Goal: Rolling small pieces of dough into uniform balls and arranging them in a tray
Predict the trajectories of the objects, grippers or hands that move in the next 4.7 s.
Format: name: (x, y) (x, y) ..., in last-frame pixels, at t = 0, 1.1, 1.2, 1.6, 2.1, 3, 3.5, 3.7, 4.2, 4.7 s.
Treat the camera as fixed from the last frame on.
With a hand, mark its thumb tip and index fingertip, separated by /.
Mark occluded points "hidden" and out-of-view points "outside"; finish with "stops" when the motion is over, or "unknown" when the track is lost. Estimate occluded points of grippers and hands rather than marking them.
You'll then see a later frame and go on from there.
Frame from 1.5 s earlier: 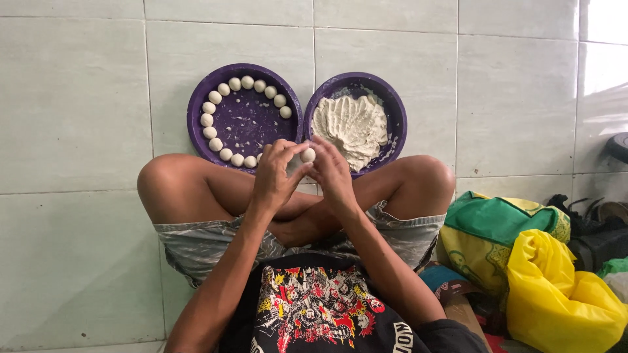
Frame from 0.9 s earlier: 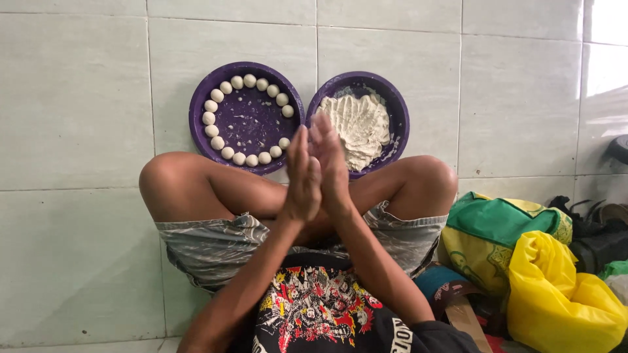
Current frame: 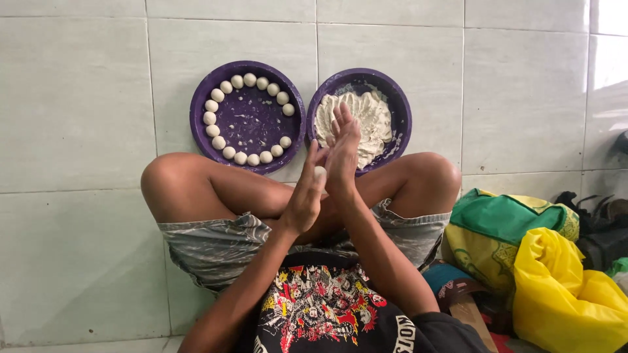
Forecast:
left hand: (322, 174)/(317, 140) (288, 135)/(285, 123) (288, 133)/(286, 119) (286, 134)/(289, 116) (280, 130)/(286, 110) (266, 114)/(265, 78) (267, 117)/(268, 83) (272, 129)/(270, 103) (283, 147)/(273, 112) (274, 156)/(267, 124)
right hand: (359, 122)/(345, 102) (328, 127)/(317, 119) (327, 127)/(316, 120) (324, 127)/(313, 120) (323, 129)/(313, 121) (302, 113)/(294, 104) (301, 119)/(288, 110) (298, 127)/(286, 118) (302, 127)/(291, 121) (294, 133)/(284, 127)

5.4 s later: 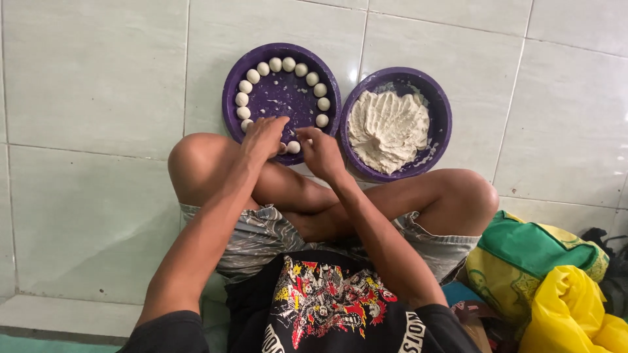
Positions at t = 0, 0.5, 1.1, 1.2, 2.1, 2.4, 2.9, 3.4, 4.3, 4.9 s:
left hand: (284, 149)/(285, 126) (266, 133)/(268, 125) (254, 123)/(258, 114) (254, 123)/(257, 112) (234, 101)/(233, 95) (238, 98)/(235, 94) (235, 97)/(231, 92) (243, 86)/(243, 73) (262, 85)/(263, 61) (279, 87)/(282, 58)
right hand: (303, 140)/(294, 132) (285, 152)/(286, 148) (269, 151)/(271, 143) (267, 151)/(269, 141) (243, 124)/(251, 117) (240, 120)/(251, 116) (249, 103)/(253, 101) (261, 94)/(255, 79) (284, 88)/(283, 61) (298, 89)/(307, 63)

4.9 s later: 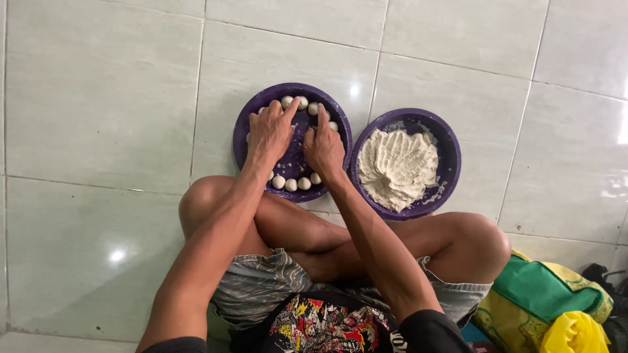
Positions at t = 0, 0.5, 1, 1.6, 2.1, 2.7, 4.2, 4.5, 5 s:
left hand: (291, 127)/(295, 100) (302, 126)/(304, 93) (307, 127)/(307, 93) (365, 206)/(364, 168) (365, 203)/(360, 170) (366, 202)/(360, 169) (369, 206)/(361, 170) stops
right hand: (311, 131)/(320, 105) (322, 134)/(328, 110) (335, 146)/(338, 126) (372, 179)/(374, 160) (378, 185)/(377, 189) (403, 172)/(401, 180) (387, 193)/(382, 186) (387, 187)/(387, 187) (392, 181)/(391, 165)

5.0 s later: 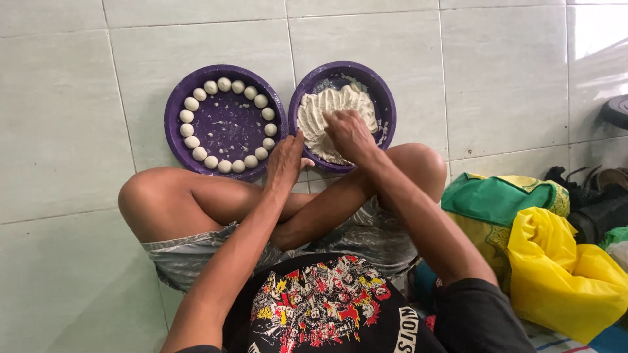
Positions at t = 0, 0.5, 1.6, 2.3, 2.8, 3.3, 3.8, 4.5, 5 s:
small piece of white dough: hidden hidden (345, 113) (323, 130) (317, 132) (299, 143) hidden hidden hidden
left hand: (315, 165)/(301, 133) (315, 166)/(301, 133) (315, 165)/(301, 133) (313, 166)/(300, 133) (293, 149)/(286, 131) (301, 136)/(290, 109) (311, 171)/(300, 138) (293, 163)/(284, 129) (292, 161)/(279, 129)
right hand: (327, 132)/(323, 117) (333, 140)/(332, 140) (330, 119)/(332, 107) (319, 115)/(316, 113) (316, 111)/(308, 111) (315, 126)/(285, 118) (318, 139)/(300, 120) (308, 156)/(294, 134) (311, 155)/(293, 133)

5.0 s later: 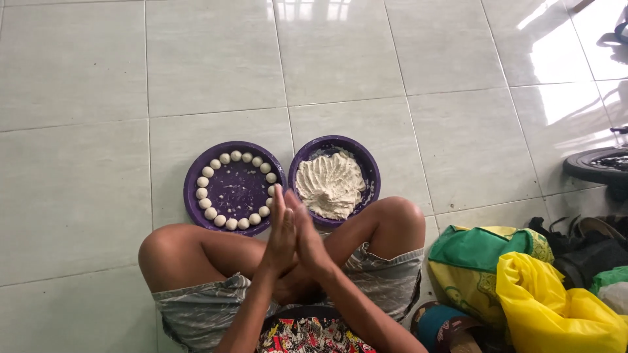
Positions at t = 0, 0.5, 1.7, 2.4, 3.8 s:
small piece of white dough: hidden (303, 213) (315, 199) (323, 190) hidden
left hand: (289, 211)/(279, 187) (306, 219)/(294, 192) (281, 206)/(273, 181) (288, 191)/(280, 169) (308, 202)/(302, 183)
right hand: (305, 205)/(291, 189) (327, 193)/(308, 175) (310, 197)/(313, 193) (322, 183)/(316, 178) (325, 180)/(312, 166)

